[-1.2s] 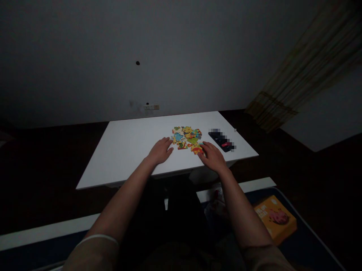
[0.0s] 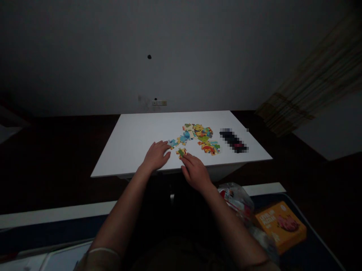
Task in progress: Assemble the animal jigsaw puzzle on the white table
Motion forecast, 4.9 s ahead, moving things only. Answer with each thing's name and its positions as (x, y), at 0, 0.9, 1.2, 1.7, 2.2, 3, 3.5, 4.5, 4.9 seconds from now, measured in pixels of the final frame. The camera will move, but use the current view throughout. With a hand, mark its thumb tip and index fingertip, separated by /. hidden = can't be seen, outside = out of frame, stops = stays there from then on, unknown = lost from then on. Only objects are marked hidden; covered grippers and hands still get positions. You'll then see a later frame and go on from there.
green and red corner puzzle piece: (181, 152) (168, 152) (150, 152) stops
blue and yellow elephant body puzzle piece: (183, 139) (179, 150) (180, 152) (181, 152) (187, 149) (168, 149) (163, 135) stops
blue and cream elephant ear puzzle piece: hidden (186, 135) (186, 135) (186, 135) (186, 135) (185, 135) (185, 135) (166, 128) (167, 127)
left hand: (170, 152)/(173, 147) (167, 154)/(169, 148) (152, 153)/(154, 144) (173, 151)/(173, 142) (177, 156)/(179, 147) (167, 150)/(168, 142) (160, 134)/(163, 130) (161, 135)/(159, 131) (162, 136)/(160, 133)
right hand: (183, 167)/(178, 158) (184, 155)/(182, 153) (185, 156)/(182, 150) (184, 156)/(182, 147) (191, 152)/(188, 144) (179, 141)/(178, 139) (188, 137)/(190, 134) (169, 126)/(166, 124) (171, 124)/(167, 123)

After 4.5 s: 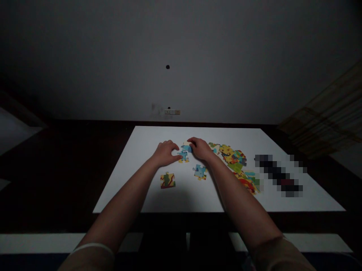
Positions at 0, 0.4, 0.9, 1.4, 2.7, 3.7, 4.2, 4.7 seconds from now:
light blue elephant face puzzle piece: (200, 172) (200, 172) (200, 172) (200, 172) (195, 171) (202, 163) stops
green and cream puzzle piece: hidden hidden hidden hidden hidden (212, 157) (211, 152) (191, 147)
left hand: (182, 157)/(179, 151) (182, 157)/(179, 153) (182, 157)/(179, 149) (182, 156)/(177, 147) (183, 160)/(180, 148) (183, 160)/(182, 147) (183, 159)/(183, 148) (187, 157)/(185, 142)
right hand: (191, 145)/(187, 142) (193, 143)/(188, 141) (190, 144)/(186, 140) (185, 145)/(181, 142) (199, 172)/(195, 165) (217, 137)/(213, 135) (214, 158)/(212, 151) (193, 146)/(191, 144)

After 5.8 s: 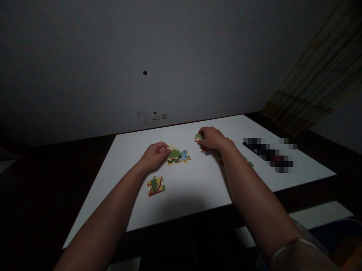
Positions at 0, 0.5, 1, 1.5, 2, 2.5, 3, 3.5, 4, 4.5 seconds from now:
green and cream puzzle piece: (174, 155) (183, 169) stops
green, pink and teal puzzle piece: (199, 138) (188, 142) (186, 140) (184, 142) (180, 143) (179, 140) (177, 141) (179, 138) (208, 152) (209, 156)
left hand: (171, 150)/(169, 153) (175, 163)/(173, 164) (173, 159)/(174, 153) stops
right hand: (199, 141)/(199, 135) (190, 145)/(182, 135) (188, 140)/(184, 137) (185, 136)/(181, 135) (180, 138)/(178, 139) (181, 137)/(179, 133) (182, 138)/(182, 137) (185, 139)/(182, 135) (212, 145)/(208, 143) (223, 142)/(223, 136)

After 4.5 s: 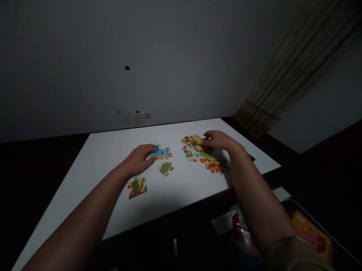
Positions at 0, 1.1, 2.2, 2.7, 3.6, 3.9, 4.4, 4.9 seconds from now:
yellow and dark blue puzzle piece: hidden (196, 130) (155, 148) (154, 153) (155, 168) stops
red and orange lion puzzle piece: (214, 167) (214, 167) (214, 167) (214, 167) (214, 167) (214, 167) (207, 167) (199, 174)
left hand: (156, 158)/(159, 153) (156, 158)/(159, 153) (151, 148)/(153, 144) (153, 152)/(154, 151) (154, 162)/(156, 161) (158, 165)/(158, 164) (156, 160)/(154, 162) (156, 156)/(157, 151)
right hand: (203, 143)/(203, 137) (196, 135)/(193, 127) (163, 147)/(160, 146) (157, 153)/(157, 155) (212, 135)/(204, 131) (215, 142)/(209, 137) (207, 180)/(203, 168) (207, 186)/(198, 173)

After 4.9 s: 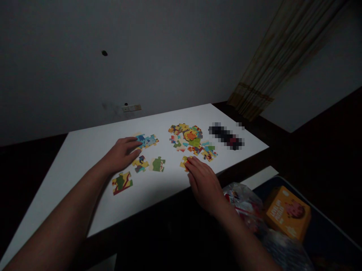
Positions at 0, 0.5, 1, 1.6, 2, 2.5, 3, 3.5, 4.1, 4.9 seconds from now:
teal and cream edge puzzle piece: hidden hidden (176, 140) (171, 138) (169, 137) (166, 135) (124, 136) (121, 139) (127, 139) (131, 137)
left hand: (140, 150)/(142, 144) (137, 149)/(138, 147) (138, 149)/(138, 147) (136, 149)/(138, 143) (135, 149)/(138, 144) (130, 149)/(126, 131) (121, 140)/(123, 134) (117, 138)/(115, 143) (124, 142)/(127, 142) (127, 142)/(126, 139)
right hand: (193, 175)/(184, 162) (185, 150)/(185, 145) (223, 155)/(214, 148) (172, 140)/(173, 138) (175, 144)/(177, 141) (170, 135)/(167, 134) (131, 133)/(128, 129) (135, 147)/(134, 142) (137, 138)/(134, 135) (210, 152)/(207, 144)

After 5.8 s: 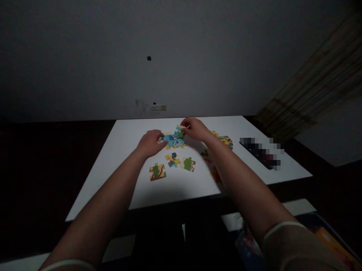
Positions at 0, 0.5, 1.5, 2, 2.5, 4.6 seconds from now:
green and cream puzzle piece: (189, 164) (189, 164) (189, 164) (189, 164) (189, 164) (187, 128)
right hand: (182, 130)/(181, 128) (179, 130)/(175, 128) (236, 85)/(225, 84) (242, 152)/(234, 149) (225, 194)/(218, 176) (187, 129)/(187, 122)

